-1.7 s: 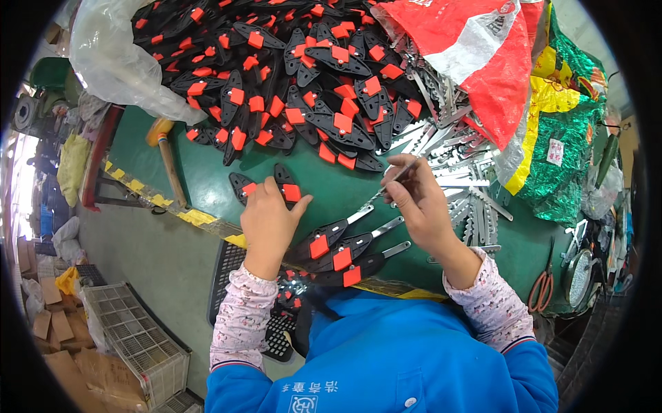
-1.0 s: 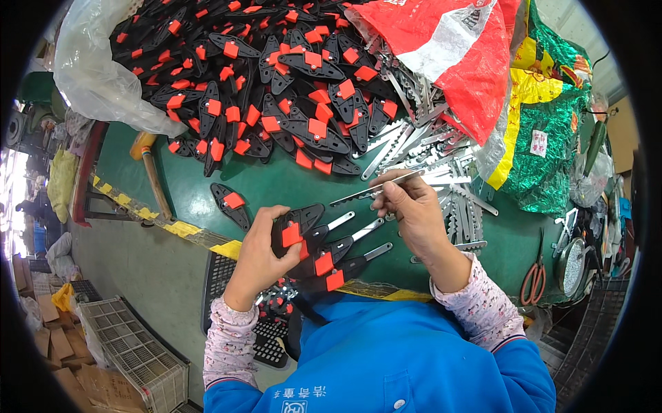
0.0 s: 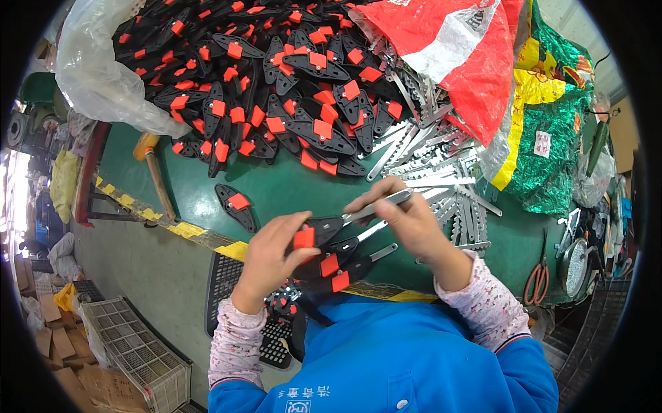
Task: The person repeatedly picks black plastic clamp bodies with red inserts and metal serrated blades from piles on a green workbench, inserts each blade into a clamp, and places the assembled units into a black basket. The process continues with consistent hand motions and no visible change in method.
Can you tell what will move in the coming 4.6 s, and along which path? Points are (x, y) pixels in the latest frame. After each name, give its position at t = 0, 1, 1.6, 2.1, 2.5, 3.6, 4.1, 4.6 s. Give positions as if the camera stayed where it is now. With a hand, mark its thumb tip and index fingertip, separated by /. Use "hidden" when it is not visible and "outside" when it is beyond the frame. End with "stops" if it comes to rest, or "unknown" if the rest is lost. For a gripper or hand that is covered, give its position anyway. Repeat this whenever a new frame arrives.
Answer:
black clamp body with red insert: (308, 234) (305, 236) (317, 214) (317, 214) (317, 214) (317, 214) hidden hidden
serrated metal blade: (372, 209) (352, 211) (341, 209) (333, 207) (333, 207) (333, 207) (329, 220) hidden
black clamp body with red insert: hidden hidden (318, 204) (307, 228) (310, 232) (309, 240) (308, 244) hidden
serrated metal blade: hidden hidden hidden (406, 188) (383, 192) (362, 221) (335, 238) hidden
left hand: (316, 249)/(304, 212) (321, 239)/(304, 210) (316, 229)/(315, 195) (313, 241)/(307, 200) (317, 248)/(310, 206) (323, 253)/(312, 215) (316, 256)/(307, 229) (253, 203)/(217, 190)
right hand: (381, 197)/(370, 195) (318, 219)/(311, 191) (339, 216)/(339, 207) (419, 190)/(423, 186) (391, 185)/(398, 175) (348, 216)/(352, 224) (362, 274)/(334, 228) (292, 314)/(271, 298)

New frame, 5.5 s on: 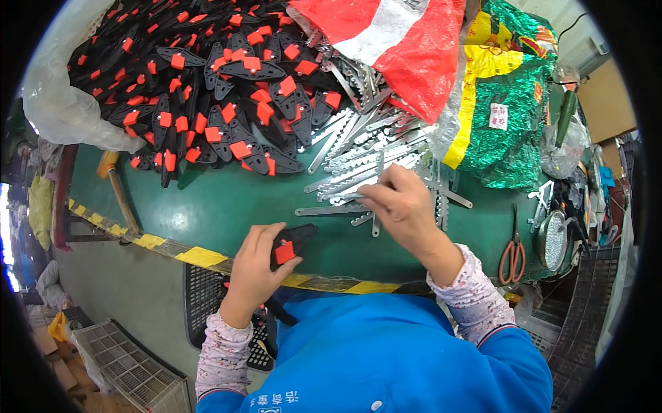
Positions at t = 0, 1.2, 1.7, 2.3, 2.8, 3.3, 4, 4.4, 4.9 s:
black clamp body with red insert: (288, 246) (304, 269) (293, 270) stops
serrated metal blade: (357, 195) (354, 255) (336, 253) stops
black clamp body with red insert: hidden hidden hidden (286, 226) (304, 235) (288, 248) (279, 254) stops
serrated metal blade: (333, 211) (333, 211) (329, 218) (375, 199) (369, 210) (336, 238) (319, 227) stops
black clamp body with red insert: hidden hidden hidden (285, 183) (285, 183) (285, 183) (273, 189) (284, 190) (266, 230)
serrated metal blade: hidden hidden hidden hidden hidden hidden (352, 200) (354, 214) (338, 221)
left hand: (296, 261)/(282, 225) (313, 282)/(304, 243) (301, 243)/(284, 218) (286, 241)/(285, 205) (303, 257)/(303, 210) (300, 262)/(295, 228) (266, 197)/(251, 164) (263, 206)/(276, 188) (269, 241)/(262, 215)
right hand: (361, 204)/(364, 198) (338, 257)/(324, 245) (345, 226)/(342, 216) (382, 195)/(376, 191) (359, 210)/(348, 208) (357, 211)/(362, 208) (370, 214)/(371, 202) (358, 226)/(364, 211) (348, 232)/(351, 219)

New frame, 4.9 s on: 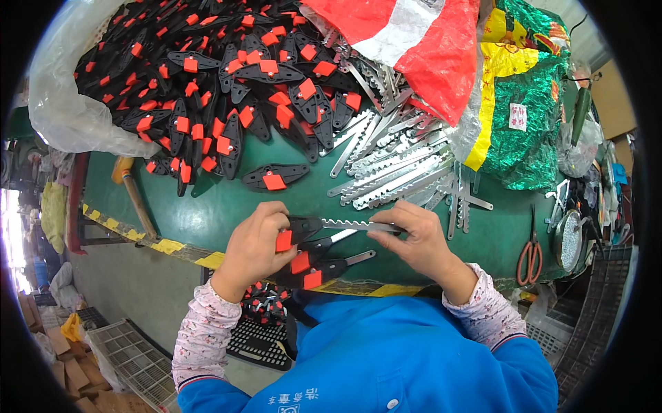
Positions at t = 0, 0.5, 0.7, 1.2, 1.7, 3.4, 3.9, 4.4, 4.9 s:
black clamp body with red insert: (290, 234) (326, 247) (297, 240) (285, 250) stops
serrated metal blade: (362, 225) (370, 239) (349, 234) (325, 218) stops
black clamp body with red insert: (275, 178) (275, 178) (275, 178) (282, 180) (288, 205) (271, 233) (271, 233) hidden hidden
serrated metal blade: hidden hidden hidden (374, 203) (352, 200) (310, 201) stops
black clamp body with red insert: hidden hidden hidden hidden hidden hidden (283, 152) (281, 220) (291, 243)
serrated metal blade: hidden hidden hidden hidden hidden (432, 198) (432, 197) (350, 217) (343, 234)
left hand: (291, 245)/(285, 219) (320, 264)/(329, 224) (304, 258)/(304, 221) (287, 192)/(279, 157) (281, 210)/(267, 191) (282, 157)/(276, 143) (278, 163)/(286, 137) (280, 228)/(272, 206) (281, 259)/(294, 220)
right hand: (371, 235)/(375, 222) (353, 258)/(350, 231) (379, 219)/(380, 203) (371, 206)/(372, 195) (351, 211)/(351, 199) (435, 196)/(442, 191) (434, 209)/(435, 201) (354, 226)/(354, 218) (355, 234)/(356, 226)

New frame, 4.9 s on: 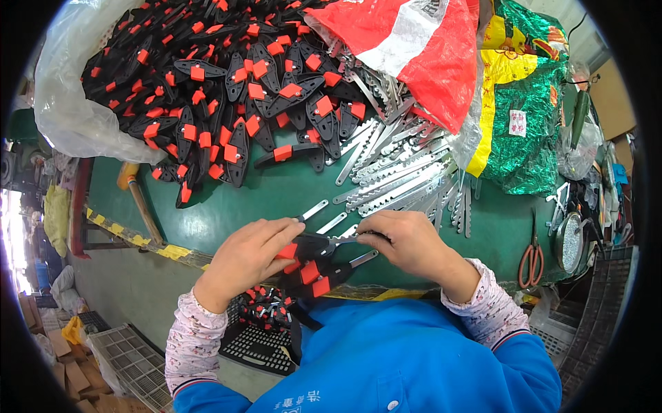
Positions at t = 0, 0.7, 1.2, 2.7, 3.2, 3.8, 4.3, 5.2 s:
serrated metal blade: (352, 240) (340, 235) (331, 231) (331, 231) (331, 231) (331, 231) (331, 231) hidden
black clamp body with red insert: (287, 155) (287, 155) (286, 163) (292, 211) (279, 229) hidden hidden hidden
serrated metal blade: hidden hidden hidden (329, 197) (321, 222) (321, 225) (322, 228) hidden
black clamp body with red insert: hidden hidden hidden (311, 144) (314, 145) (308, 221) (294, 227) (270, 226)
serrated metal blade: hidden hidden hidden hidden hidden (374, 209) (359, 205) (316, 217)
left hand: (288, 264)/(301, 227) (312, 269)/(310, 228) (293, 235)/(280, 203) (289, 226)/(283, 190) (287, 239)/(287, 211) (302, 236)/(306, 194) (296, 246)/(296, 204) (323, 272)/(308, 203)
right hand: (361, 240)/(361, 233) (324, 262)/(323, 235) (291, 177)/(301, 167) (329, 207)/(340, 194) (312, 141)/(332, 115) (370, 208)/(368, 203) (367, 208)/(366, 203) (337, 264)/(317, 227)

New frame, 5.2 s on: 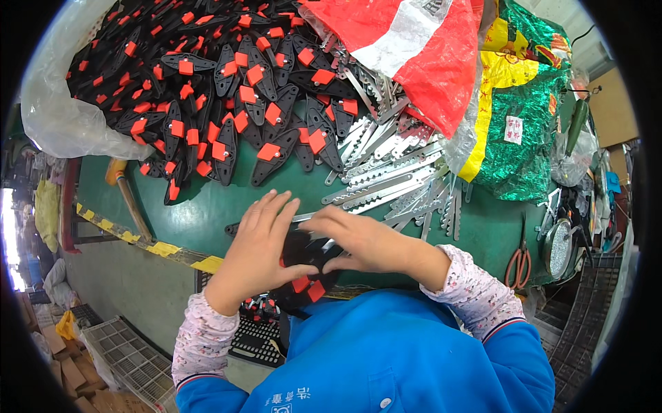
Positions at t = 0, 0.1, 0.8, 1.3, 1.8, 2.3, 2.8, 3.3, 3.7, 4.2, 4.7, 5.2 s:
black clamp body with red insert: hidden hidden (263, 228) (248, 233) (270, 232) (277, 232) (279, 237) (290, 245) (300, 260) (295, 269) stops
serrated metal blade: hidden hidden hidden hidden (349, 190) (314, 215) (319, 208) (338, 223) (341, 244) stops
black clamp body with red insert: (273, 157) (273, 157) (273, 157) (273, 157) (273, 157) (273, 157) (273, 157) (273, 157) (273, 157) (273, 157) (269, 216) (295, 220)
left hand: (310, 271)/(296, 203) (318, 285)/(304, 216) (279, 258)/(267, 234) (249, 241)/(245, 223) (281, 242)/(262, 224) (278, 243)/(274, 208) (286, 250)/(271, 216) (293, 261)/(283, 225) (311, 272)/(301, 238) (302, 233)/(290, 214) (276, 226)/(264, 210) (293, 242)/(293, 201)
right hand: (325, 264)/(305, 228) (320, 254)/(306, 227) (286, 245)/(283, 218) (289, 319)/(285, 312) (361, 186)/(359, 179) (318, 213)/(315, 208) (326, 207)/(328, 202) (341, 225)/(341, 209) (332, 258)/(333, 241) (359, 193)/(359, 184) (344, 204)/(338, 191) (346, 209)/(357, 195)

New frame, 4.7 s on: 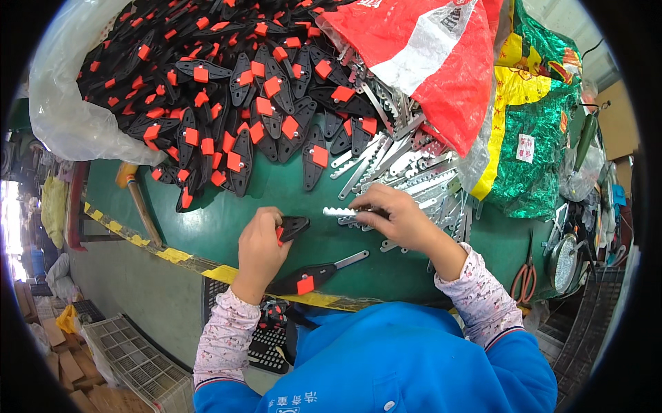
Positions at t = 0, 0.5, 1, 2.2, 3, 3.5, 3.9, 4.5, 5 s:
black clamp body with red insert: (284, 229) (310, 235) (304, 258) (300, 263) (300, 263) hidden hidden hidden hidden
serrated metal blade: (350, 212) (361, 218) (343, 250) (341, 262) stops
black clamp body with red insert: (316, 157) (316, 157) (316, 157) (296, 224) (310, 222) (316, 247) (312, 269) (301, 278) (301, 278)
serrated metal blade: hidden hidden hidden (368, 171) (367, 192) (358, 233) (351, 267) (351, 283) (351, 283)
black clamp body with red insert: (295, 129) (295, 129) (295, 129) (295, 129) (295, 129) (295, 129) (295, 129) (310, 162) (311, 211)
left hand: (288, 237)/(278, 222) (306, 254)/(308, 215) (304, 273)/(305, 236) (302, 237)/(291, 203) (311, 237)/(303, 202) (333, 254)/(318, 221) (325, 283)/(319, 257) (311, 178)/(297, 160) (298, 229)/(310, 196)
right hand: (358, 219)/(353, 206) (360, 223)/(371, 210) (326, 261)/(323, 237) (367, 162)/(371, 142) (365, 189)/(365, 180) (345, 240)/(341, 230) (382, 222)/(378, 205) (366, 215)/(369, 207) (365, 222)/(357, 204)

